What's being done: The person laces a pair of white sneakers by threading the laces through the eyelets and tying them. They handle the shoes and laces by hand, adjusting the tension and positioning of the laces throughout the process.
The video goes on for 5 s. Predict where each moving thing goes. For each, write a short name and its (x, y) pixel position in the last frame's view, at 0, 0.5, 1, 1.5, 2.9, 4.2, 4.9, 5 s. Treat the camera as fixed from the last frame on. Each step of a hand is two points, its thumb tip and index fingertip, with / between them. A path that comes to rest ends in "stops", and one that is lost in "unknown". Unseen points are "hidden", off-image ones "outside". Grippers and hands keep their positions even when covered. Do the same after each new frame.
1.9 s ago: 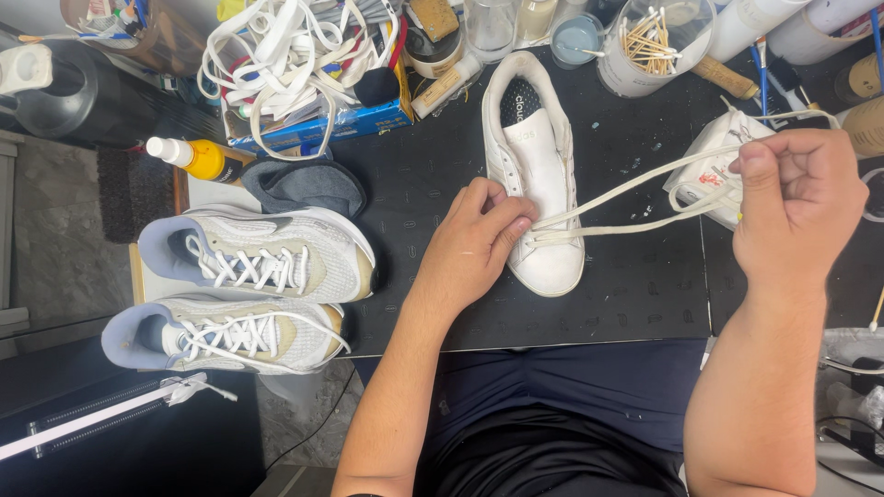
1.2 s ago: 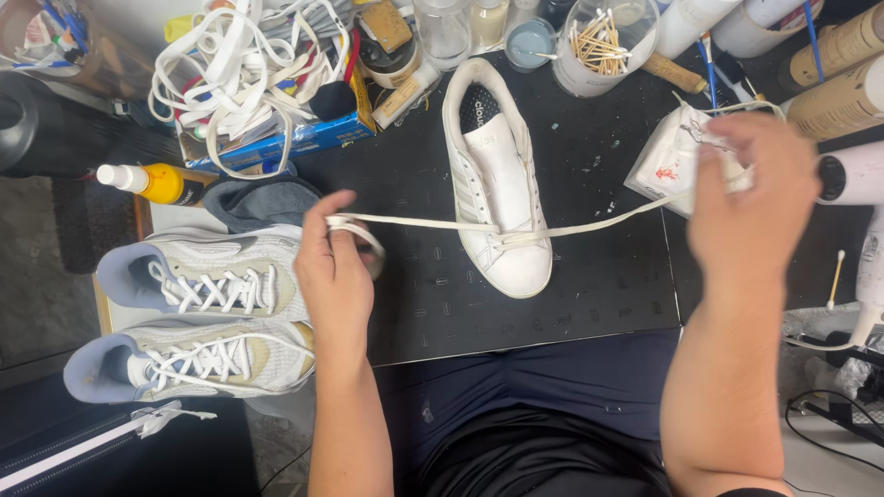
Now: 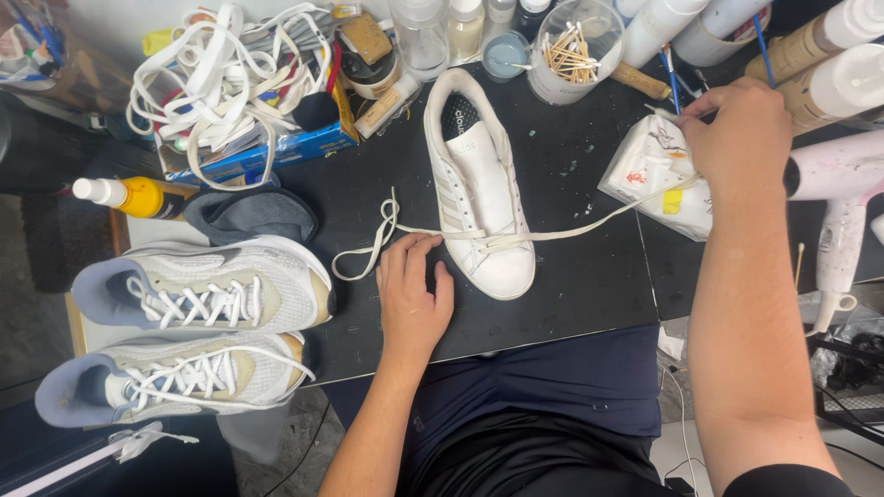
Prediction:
off-white flat shoelace: (508, 239) (506, 235) (498, 237) (520, 224) (496, 215) (503, 233) stops
left hand: (442, 267)/(436, 238) (443, 264)/(441, 245) (522, 254)/(525, 234) (509, 221)/(510, 200) (428, 192)/(427, 185) (503, 206)/(488, 193) (508, 169)/(488, 170) (507, 165)/(487, 168)
right hand: (691, 124)/(695, 120) (637, 195)/(651, 192) (535, 261)/(534, 240) (539, 216)/(542, 208) (537, 219)/(510, 203) (527, 226)/(528, 220) stops

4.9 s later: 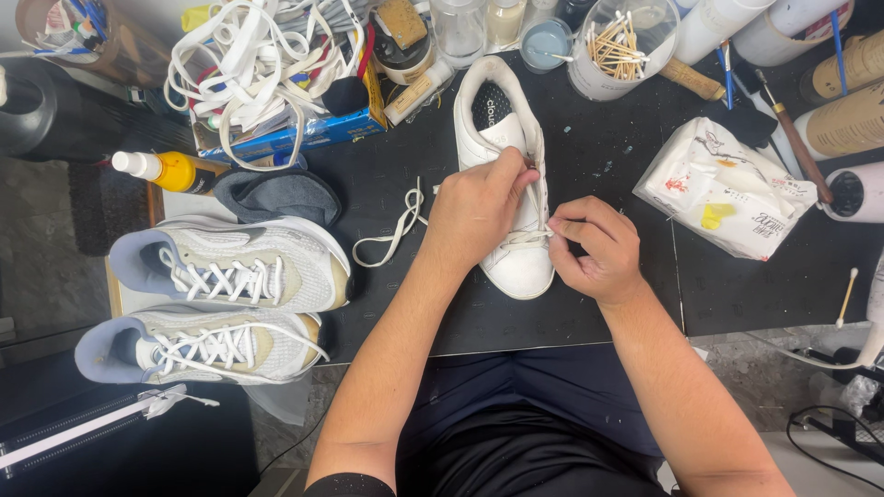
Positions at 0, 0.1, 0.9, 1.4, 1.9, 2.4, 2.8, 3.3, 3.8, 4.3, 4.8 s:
off-white flat shoelace: (525, 235) (524, 234) (507, 236) (513, 231) (503, 229) (489, 235) (520, 226) (526, 226) (507, 234) stops
left hand: (535, 173)/(513, 172) (535, 168)/(513, 170) (495, 157)/(476, 163) (516, 144)/(496, 103) (489, 200)/(477, 182) (424, 232)/(431, 242) (418, 247)/(411, 233) (541, 319)/(546, 291) (534, 305)/(531, 294) (486, 232)/(479, 228) (499, 232)/(491, 229)
right hand: (550, 227)/(556, 227) (549, 229)/(553, 227) (535, 240)/(541, 224) (522, 251)/(526, 204) (495, 247)/(501, 221) (515, 245)/(515, 237) (782, 172)/(745, 178) (670, 237)/(623, 212) (537, 228)/(517, 223) (518, 220)/(510, 211) (516, 221)/(509, 209)

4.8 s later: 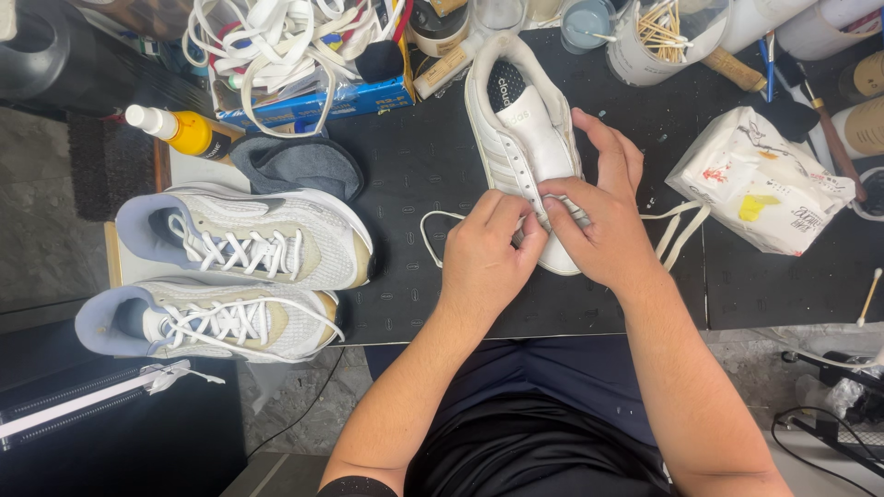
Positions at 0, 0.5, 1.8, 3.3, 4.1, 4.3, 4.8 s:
off-white flat shoelace: (544, 214) (544, 212) (619, 204) (576, 189) (593, 186) (551, 205) (555, 216)
left hand: (532, 216)/(525, 213) (528, 205)/(533, 177) (534, 197)/(537, 183) (558, 116)/(524, 87) (574, 185)/(569, 160) (406, 140)/(416, 140) (392, 239)/(353, 183)
right hand: (548, 206)/(542, 193) (547, 204)/(541, 190) outside (601, 155)/(608, 151) (641, 181)/(664, 167) (681, 236)/(678, 217) (647, 267)/(661, 267)

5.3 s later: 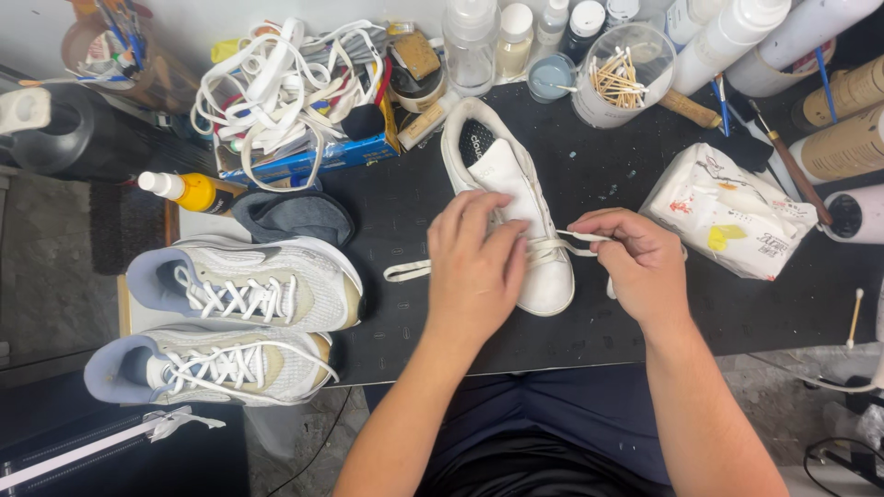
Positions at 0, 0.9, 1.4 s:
off-white flat shoelace: (544, 248) (544, 245) (500, 237)
left hand: (524, 247)/(524, 228) (535, 242)/(534, 229) (386, 224)/(384, 222)
right hand: (597, 244)/(581, 226) (551, 229)/(553, 212) (551, 223)/(531, 217)

